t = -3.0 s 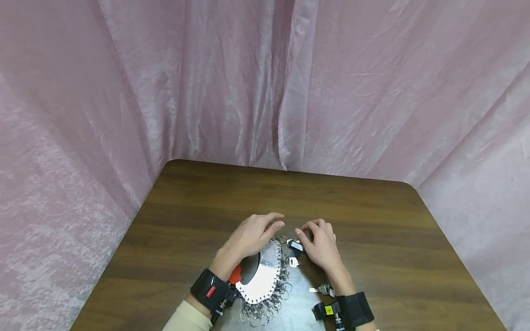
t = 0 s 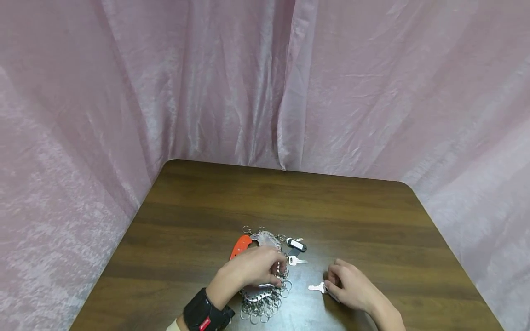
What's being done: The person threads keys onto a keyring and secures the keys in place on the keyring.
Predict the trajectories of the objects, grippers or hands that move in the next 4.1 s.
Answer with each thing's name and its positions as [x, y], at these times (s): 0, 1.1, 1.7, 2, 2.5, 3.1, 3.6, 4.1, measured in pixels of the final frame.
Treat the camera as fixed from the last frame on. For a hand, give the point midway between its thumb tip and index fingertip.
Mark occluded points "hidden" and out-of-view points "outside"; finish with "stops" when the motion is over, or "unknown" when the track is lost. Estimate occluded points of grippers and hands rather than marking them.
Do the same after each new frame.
key with black label tag: hidden [323, 239] [300, 242] [292, 254] [288, 260] stops

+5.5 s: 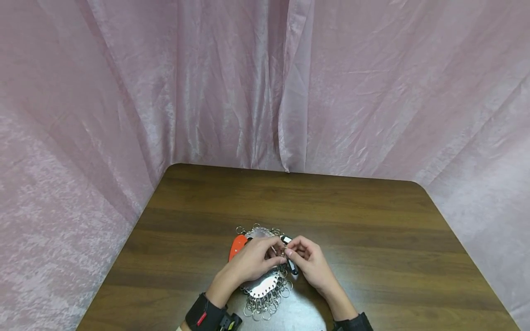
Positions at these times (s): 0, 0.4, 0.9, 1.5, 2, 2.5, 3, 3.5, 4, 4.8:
key with black label tag: [291, 264] [291, 264] [290, 275] stops

